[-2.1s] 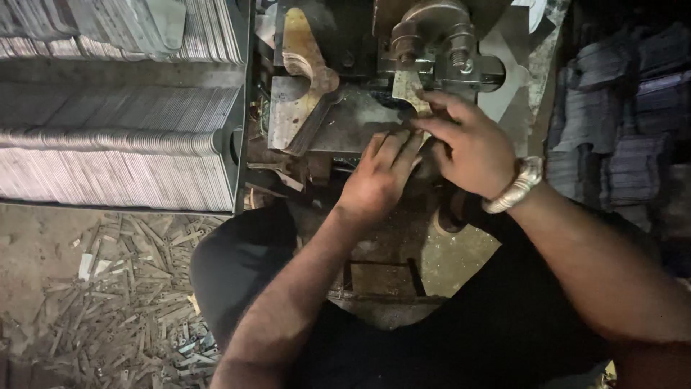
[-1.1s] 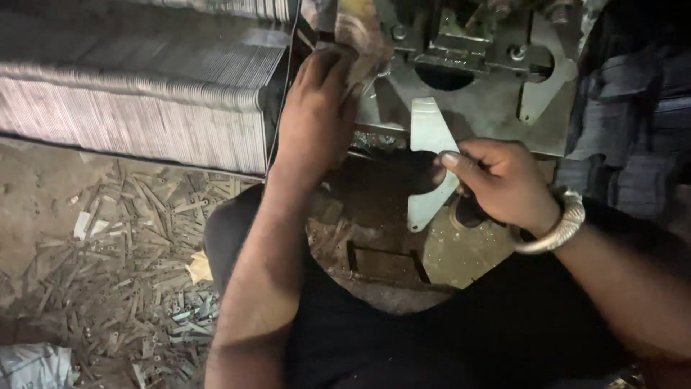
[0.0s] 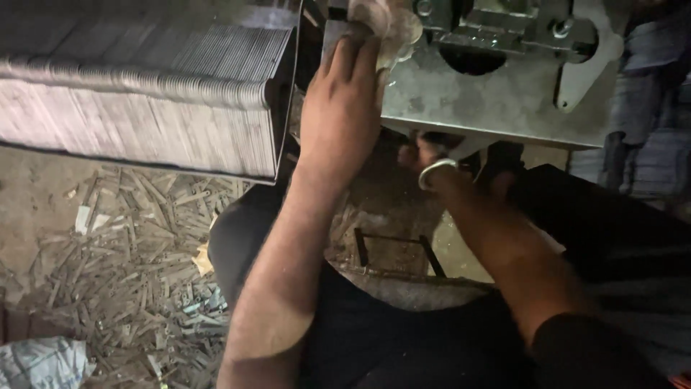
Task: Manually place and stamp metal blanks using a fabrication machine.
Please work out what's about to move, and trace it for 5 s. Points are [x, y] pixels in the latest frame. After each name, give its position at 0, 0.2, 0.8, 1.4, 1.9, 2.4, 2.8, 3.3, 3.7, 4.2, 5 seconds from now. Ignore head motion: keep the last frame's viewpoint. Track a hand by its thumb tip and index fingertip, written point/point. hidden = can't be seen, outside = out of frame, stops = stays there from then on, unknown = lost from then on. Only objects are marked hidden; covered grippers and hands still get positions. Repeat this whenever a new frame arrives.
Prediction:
notched steel blank with yellow rust: [398, 27] [405, 25] [496, 118] [508, 96] [511, 90] [483, 123] [500, 95] [498, 92] [604, 105] [600, 40] [628, 46]
flat notched steel blank: hidden hidden [393, 27] [393, 27] [393, 27] [393, 27] [393, 27] [470, 76] [519, 86] [502, 86] [470, 133]
left hand: [381, 81]/[373, 38] [382, 74]/[377, 30] [442, 155]/[471, 127] [487, 145]/[498, 105] [490, 142]/[498, 103] [456, 134]/[458, 80] [391, 71]/[381, 31] [447, 116]/[456, 83] [504, 139]/[510, 108] [488, 132]/[495, 98] [456, 147]/[464, 103]
right hand: [418, 224]/[413, 227] [418, 240]/[414, 239] [493, 195]/[479, 168] [550, 90]/[554, 79] [534, 103]/[533, 82] [498, 144]/[493, 130] [508, 64]/[496, 75] [509, 69]/[491, 80] [619, 99]/[619, 97] [609, 33]/[624, 22] [498, 139]/[487, 128]

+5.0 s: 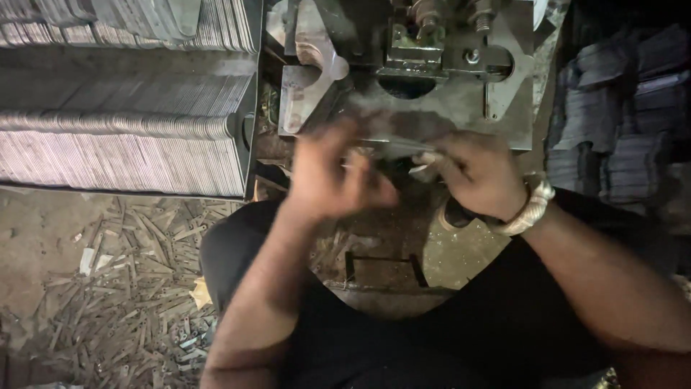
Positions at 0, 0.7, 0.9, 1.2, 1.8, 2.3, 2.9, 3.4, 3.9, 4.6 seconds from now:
flat notched steel blank: [397, 145] [432, 110] [429, 111] [461, 131] [519, 61] [522, 62] [522, 62] [522, 62] [522, 62] hidden
flat notched steel blank: [330, 67] [335, 62] [382, 97] [431, 112] [442, 103] [433, 105] [436, 112] [433, 112] [494, 112] [526, 64]
flat notched steel blank: hidden hidden hidden [336, 67] [336, 67] [336, 67] [336, 67] [344, 66] [432, 106] [438, 105]
left hand: [378, 156]/[379, 121] [330, 102]/[320, 75] [361, 138]/[366, 107] [414, 158]/[423, 127] [429, 149]/[434, 115] [431, 154]/[427, 126] [326, 109]/[319, 72] [335, 105]/[335, 74] [426, 150]/[424, 122] [430, 148]/[431, 119]
right hand: [429, 149]/[420, 141] [433, 93]/[422, 102] [430, 95]/[421, 104] [468, 117]/[463, 125] [532, 58]/[550, 36] [439, 145]/[424, 108] [438, 93]/[429, 102] [433, 92]/[423, 102] [503, 107]/[505, 102] [532, 67]/[542, 48]

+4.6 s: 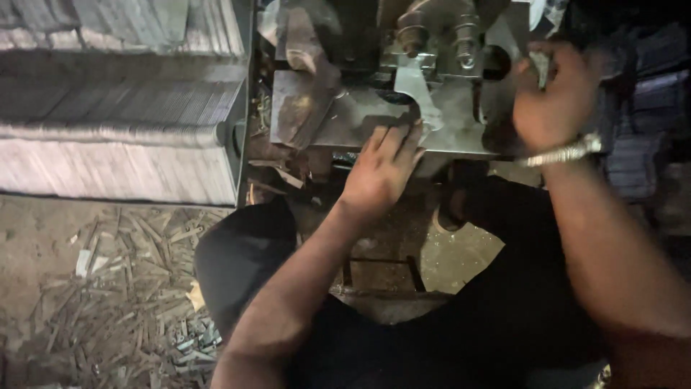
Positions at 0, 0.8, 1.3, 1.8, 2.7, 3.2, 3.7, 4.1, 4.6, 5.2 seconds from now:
flat notched steel blank: [426, 111] [428, 132] [423, 120] [440, 134] [514, 68] [514, 68] [514, 68] [514, 68] hidden hidden
tarnished notched steel blank: [325, 79] [325, 79] [323, 78] [411, 112] [426, 112] [402, 165] [421, 120] [417, 119] [505, 121] [514, 68]
notched steel blank with orange rust: hidden hidden hidden [319, 78] [319, 78] [319, 78] [319, 78] [332, 89] [426, 114] [431, 109]
left hand: [420, 156]/[420, 126] [310, 111]/[284, 82] [316, 121]/[304, 89] [410, 168]/[413, 144] [417, 158]/[417, 127] [398, 184]/[389, 143] [312, 124]/[301, 93] [322, 130]/[324, 99] [417, 160]/[418, 129] [420, 158]/[422, 124]
right hand: [522, 70]/[532, 50] [425, 120]/[414, 134] [423, 99]/[413, 111] [446, 127]/[442, 130] [464, 119]/[455, 93] [427, 165]/[422, 146] [421, 98]/[412, 107] [419, 97]/[409, 105] [508, 113]/[510, 113] [520, 72]/[533, 55]

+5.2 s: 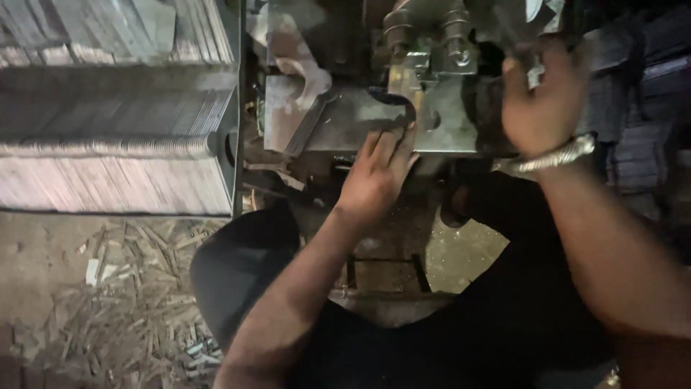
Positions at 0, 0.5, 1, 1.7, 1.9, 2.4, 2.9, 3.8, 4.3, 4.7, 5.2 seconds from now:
notched steel blank with orange rust: [422, 110] [409, 124] [419, 118] [417, 118] [452, 139] [510, 71] [515, 66] [515, 66] [515, 66] hidden hidden
flat notched steel blank: [313, 80] [313, 80] [313, 80] [397, 130] [416, 121] [418, 118] [421, 118] [416, 124] [414, 122] [516, 103] [534, 86]
flat notched steel blank: hidden hidden hidden [312, 86] [312, 86] [312, 86] [312, 86] [312, 86] [372, 124] [425, 124] [425, 125]
left hand: [413, 161]/[412, 126] [416, 183]/[401, 146] [307, 120]/[291, 94] [377, 173]/[386, 143] [395, 161]/[408, 131] [411, 158]/[408, 127] [417, 161]/[416, 131] [310, 127]/[294, 97] [351, 159]/[353, 136] [421, 178]/[419, 144] [417, 176]/[421, 146]
right hand: [514, 67]/[527, 49] [416, 159]/[406, 134] [417, 96]/[409, 110] [424, 102]/[415, 109] [469, 123]/[466, 125] [513, 52]/[522, 44] [437, 146]/[420, 117] [415, 101]/[409, 111] [421, 104]/[415, 112] [522, 92]/[525, 97] [537, 73]/[533, 79]

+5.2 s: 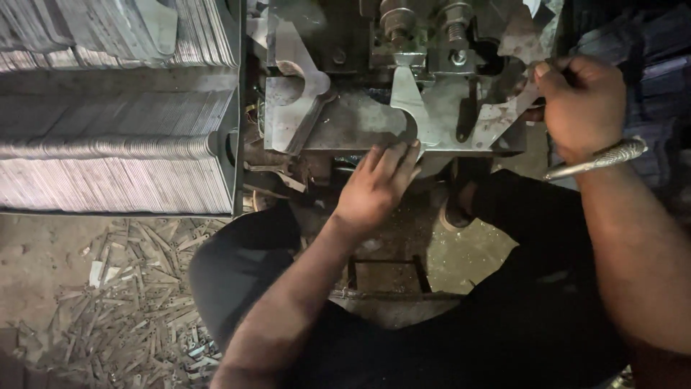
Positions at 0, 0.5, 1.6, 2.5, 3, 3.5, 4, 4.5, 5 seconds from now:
flat notched steel blank: [533, 82] [519, 70] [502, 69] [502, 69] hidden hidden hidden hidden hidden
flat notched steel blank: [423, 121] [416, 116] [385, 164] [418, 120] [519, 101] [509, 64] stops
flat notched steel blank: [313, 82] [313, 82] [313, 82] [358, 111] [420, 113] [414, 118] [407, 117] [419, 123] [417, 119]
left hand: [415, 174]/[419, 143] [411, 161]/[409, 127] [345, 158]/[339, 118] [333, 146]/[332, 122] [411, 158]/[409, 124] [408, 160]/[404, 126] [404, 170]/[404, 146] [306, 124]/[289, 95] [302, 120]/[293, 92]
right hand: [537, 68]/[533, 75] [525, 53]/[527, 45] [404, 160]/[404, 160] [418, 98]/[411, 102] [525, 81]/[533, 81] [523, 61]/[528, 47] [417, 155]/[397, 125] [415, 105]/[404, 109] [414, 102]/[404, 107]

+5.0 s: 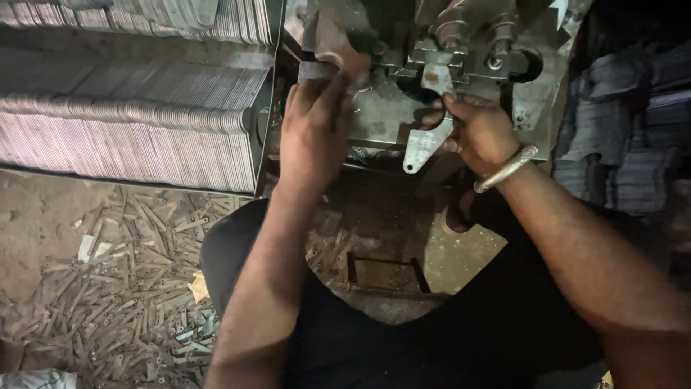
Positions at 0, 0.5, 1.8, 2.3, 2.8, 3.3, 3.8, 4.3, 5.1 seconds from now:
flat notched steel blank: [447, 115] [526, 105] [542, 63] [542, 63] [542, 63] hidden hidden hidden hidden
flat notched steel blank: [352, 63] [454, 97] [425, 147] [446, 113] [444, 107] [550, 99] [550, 64] stops
flat notched steel blank: hidden [350, 67] [350, 67] [350, 67] [391, 96] [452, 111] [455, 109] [436, 131] [444, 109]
left hand: [344, 100]/[339, 71] [442, 148]/[447, 116] [382, 132]/[380, 96] [339, 108]/[332, 77] [372, 135]/[375, 114] [445, 149]/[446, 119] [445, 147]/[445, 117] [435, 167]/[434, 135] [349, 99]/[346, 68]
right hand: [448, 97]/[436, 101] [539, 101]/[536, 102] [447, 152]/[447, 142] [445, 88]/[438, 98] [448, 91]/[443, 98] [555, 84]/[562, 84] [575, 65]/[580, 53] [451, 154]/[441, 129] [448, 90]/[434, 96]

